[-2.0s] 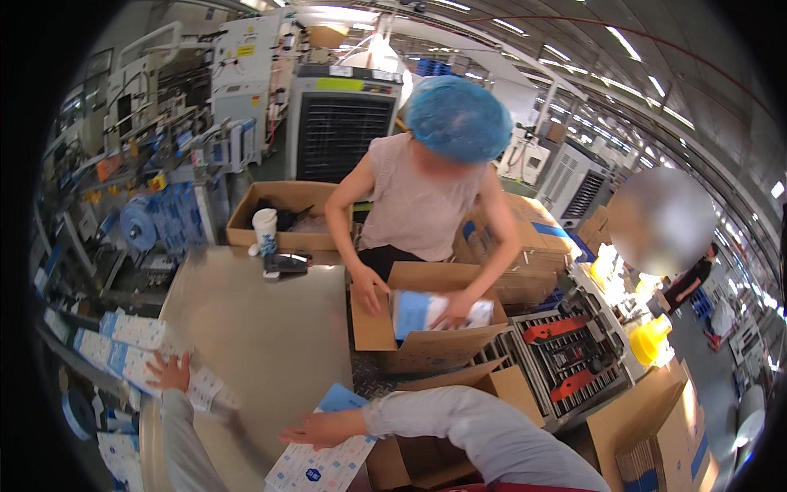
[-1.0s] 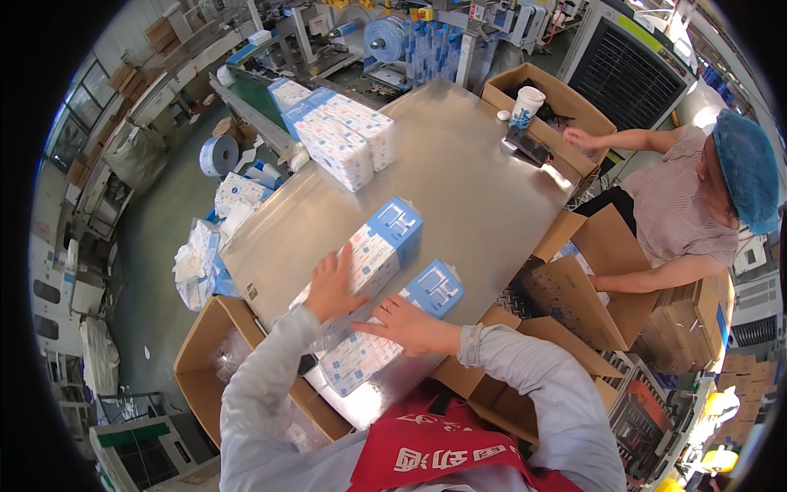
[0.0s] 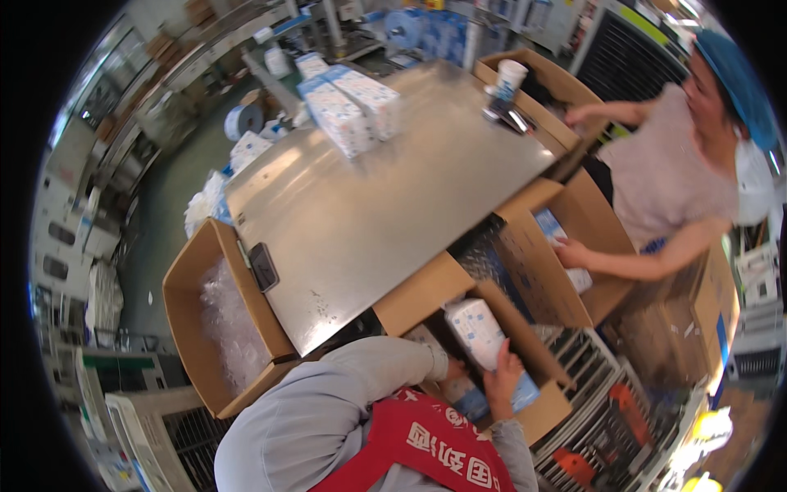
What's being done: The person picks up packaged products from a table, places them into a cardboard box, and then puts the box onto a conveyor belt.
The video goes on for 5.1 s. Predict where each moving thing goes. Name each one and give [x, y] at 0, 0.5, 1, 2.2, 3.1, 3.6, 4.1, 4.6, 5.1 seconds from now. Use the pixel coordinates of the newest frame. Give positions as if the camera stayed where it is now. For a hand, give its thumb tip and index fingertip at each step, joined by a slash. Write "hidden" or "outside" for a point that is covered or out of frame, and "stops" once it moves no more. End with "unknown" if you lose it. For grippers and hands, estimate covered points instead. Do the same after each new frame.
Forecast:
blue and white tissue pack: [334, 114] [348, 125] [417, 269] [482, 339] hidden hidden hidden hidden hidden
blue and white tissue pack: hidden hidden hidden hidden [218, 64] [218, 64] [218, 64] [218, 64] [275, 100]
left hand: [446, 385]/[470, 374] [382, 141]/[375, 123] [249, 290]/[242, 280] [448, 359]/[456, 344] [360, 308]/[337, 278] [367, 313]/[341, 284] [365, 312]/[341, 282] [365, 311]/[340, 281] [329, 118]/[305, 92]
right hand: [485, 368]/[506, 343] [471, 363]/[483, 353] [384, 252]/[353, 214] [493, 367]/[507, 348] [450, 332]/[456, 324] [384, 299]/[386, 281] [389, 313]/[390, 291] [382, 319]/[383, 297] [377, 315]/[382, 296]

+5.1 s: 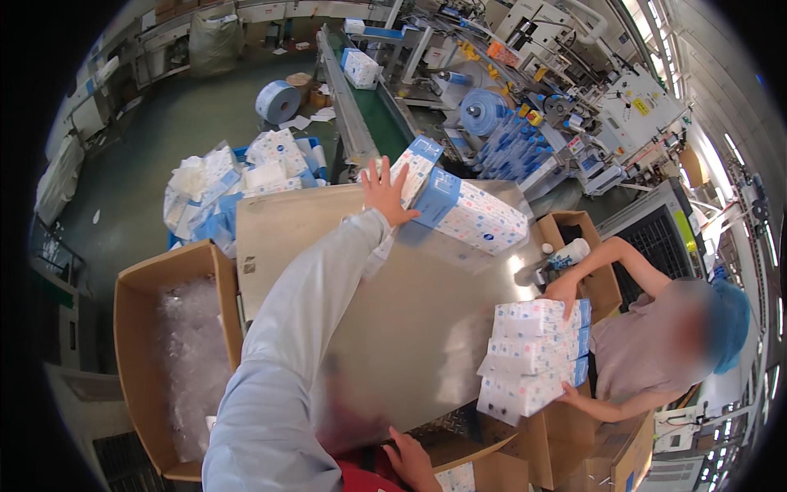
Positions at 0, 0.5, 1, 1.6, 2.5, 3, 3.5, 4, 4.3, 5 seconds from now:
brown cardboard box: [482, 471] [482, 471] [482, 471] [482, 471] [482, 471] [482, 471] [482, 471] [482, 471] outside outside
blue and white tissue pack: [403, 184] [324, 259] [296, 304] [331, 327] [407, 372] outside outside outside outside hidden
blue and white tissue pack: [470, 213] [470, 213] [451, 202] [380, 313] [467, 406] [483, 480] outside outside outside hidden
blue and white tissue pack: [360, 68] [360, 68] [360, 68] [436, 220] [507, 431] [512, 480] outside outside outside hidden
left hand: [412, 212]/[407, 165] [347, 364]/[317, 308] [337, 374]/[315, 328] [366, 365]/[335, 314] [365, 387]/[373, 351] [573, 484]/[581, 473] outside [428, 485]/[456, 474] [447, 452]/[476, 426] [444, 482]/[464, 441]
right hand: [386, 447]/[393, 430] [440, 308]/[450, 279] [470, 238]/[474, 201] [429, 268]/[453, 230] [447, 451]/[449, 422] outside outside outside outside outside

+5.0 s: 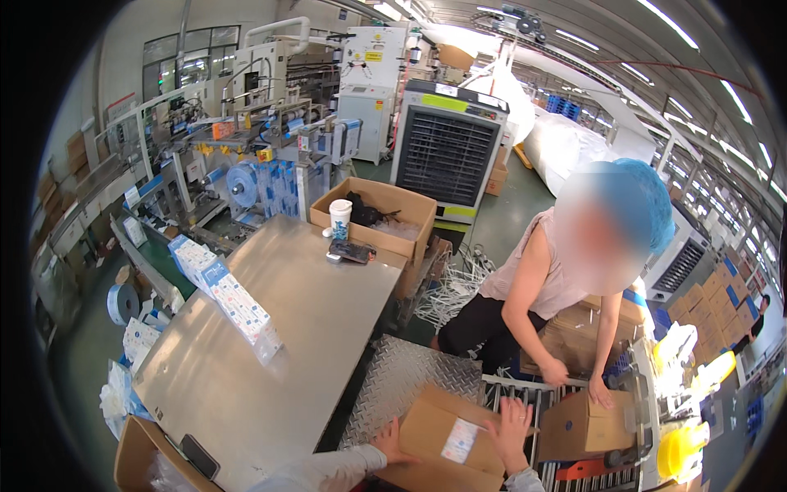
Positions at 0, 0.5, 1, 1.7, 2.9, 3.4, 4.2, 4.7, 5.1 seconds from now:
brown cardboard box: [453, 443] [451, 466] [528, 436] [578, 419] [628, 449] [628, 449] hidden hidden hidden
brown cardboard box: hidden hidden hidden hidden hidden [495, 473] [516, 446] [515, 463] [514, 464]
left hand: [421, 457]/[397, 413] [423, 446]/[404, 431] [486, 428]/[470, 425] [541, 407]/[523, 401] [400, 454]/[403, 448] [398, 395]/[370, 364] [388, 444]/[384, 387] [469, 485]/[463, 438] [477, 489]/[475, 468]
right hand: [488, 422]/[503, 402] [513, 473]/[513, 473] [559, 431]/[576, 418] [580, 413]/[596, 402] unknown

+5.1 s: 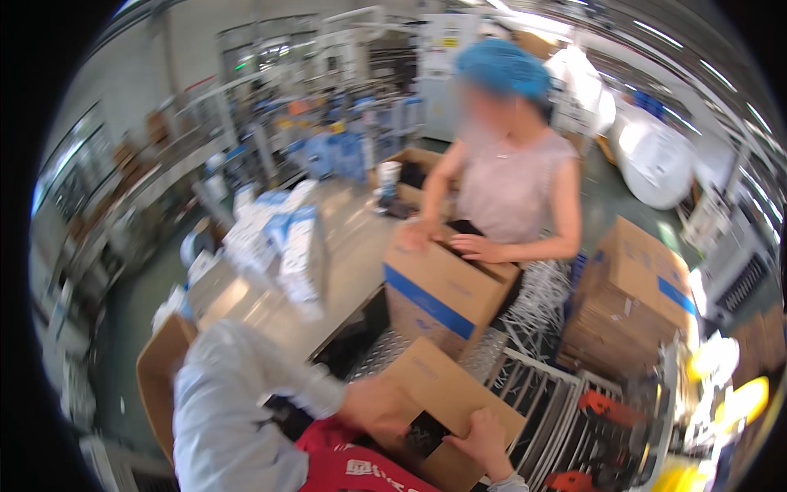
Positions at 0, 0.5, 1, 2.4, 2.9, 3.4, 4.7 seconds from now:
brown cardboard box: [445, 412] [395, 365] [422, 404] [379, 374] stops
blue and white tissue pack: hidden hidden hidden [231, 226] [242, 231] [253, 237] [277, 275]
blue and white tissue pack: hidden hidden hidden [245, 226] [258, 233] [267, 245] [294, 320]
left hand: [410, 432]/[422, 414] [362, 327]/[364, 310] [384, 364]/[391, 373] [247, 248]/[244, 236] [258, 239]/[251, 227] [259, 240]/[241, 230] [266, 296]/[259, 266]
right hand: [453, 434]/[473, 424] [442, 422]/[448, 425] [357, 396]/[367, 394] [337, 335]/[336, 324] [259, 294]/[256, 284] [263, 292]/[260, 280] [334, 327]/[363, 296]

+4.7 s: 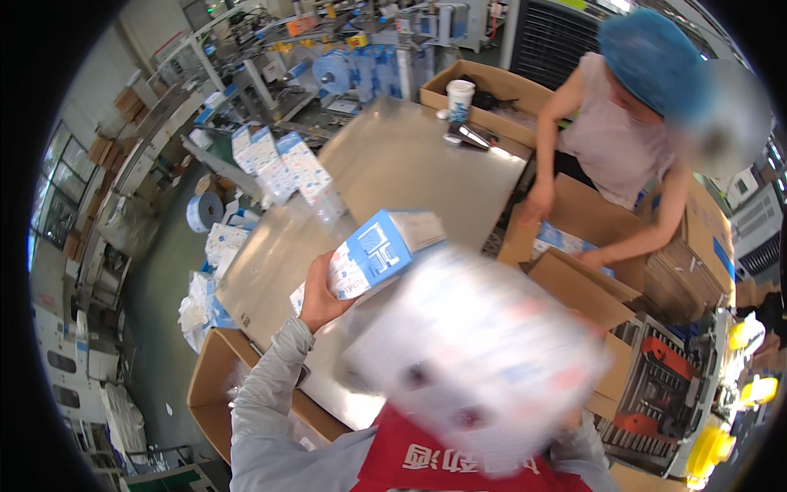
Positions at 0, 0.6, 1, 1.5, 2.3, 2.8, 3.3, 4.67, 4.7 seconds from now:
blue and white tissue pack: [369, 258] [486, 383] stops
blue and white tissue pack: [473, 357] [610, 362] [497, 357] [500, 371] [508, 369] stops
blue and white tissue pack: hidden hidden [325, 173] [323, 166] [345, 292] [525, 350] [525, 344] [533, 353] [533, 353]
left hand: [361, 292]/[340, 253] [490, 397]/[503, 379] [475, 325]/[478, 304] [335, 217]/[331, 207] [307, 409]/[302, 409] [263, 419]/[253, 416] [496, 382]/[497, 360] [353, 336]/[326, 322] [354, 337]/[326, 323]
right hand: [519, 349]/[562, 310] [578, 408]/[607, 389] [497, 360]/[501, 326] [480, 372]/[478, 357] [395, 314]/[384, 254] [527, 362]/[524, 335] [513, 374]/[538, 355] [461, 390]/[471, 368] [463, 391]/[472, 370]

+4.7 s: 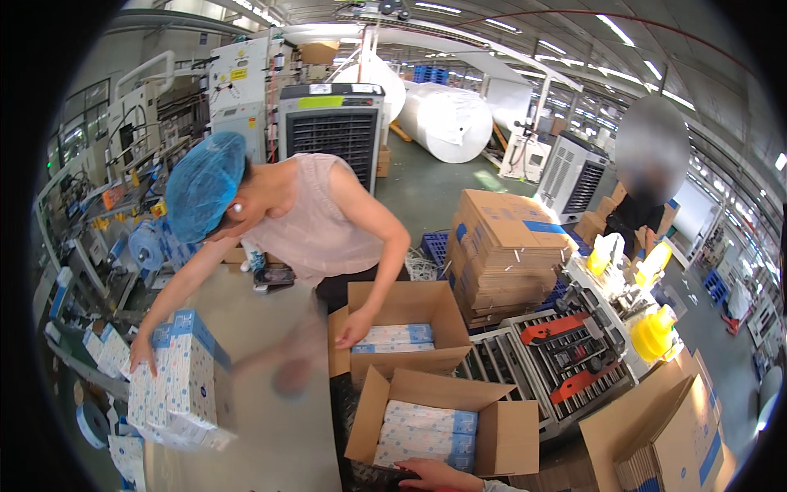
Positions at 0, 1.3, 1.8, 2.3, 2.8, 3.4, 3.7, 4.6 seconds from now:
blue and white tissue pack: hidden [155, 407] [155, 407] [155, 407] [127, 404] [138, 463] [127, 435] [201, 483]
blue and white tissue pack: hidden [100, 378] [100, 378] [100, 378] [100, 378] [140, 374] [176, 403] [263, 467]
blue and white tissue pack: hidden [170, 353] [170, 353] [170, 353] [170, 353] [170, 353] [177, 337] [280, 435]
left hand: outside/[250, 491] outside/[312, 487] outside/[322, 484] outside/[327, 484] [181, 410]/[154, 391] [231, 491]/[191, 488] [198, 441]/[165, 439] outside/[244, 488]
right hand: [398, 482]/[392, 462] [445, 483]/[435, 473] [461, 480]/[450, 471] [421, 455]/[411, 445] [225, 422]/[212, 414] [160, 387]/[153, 354] [188, 360]/[182, 316] [287, 437]/[290, 436]

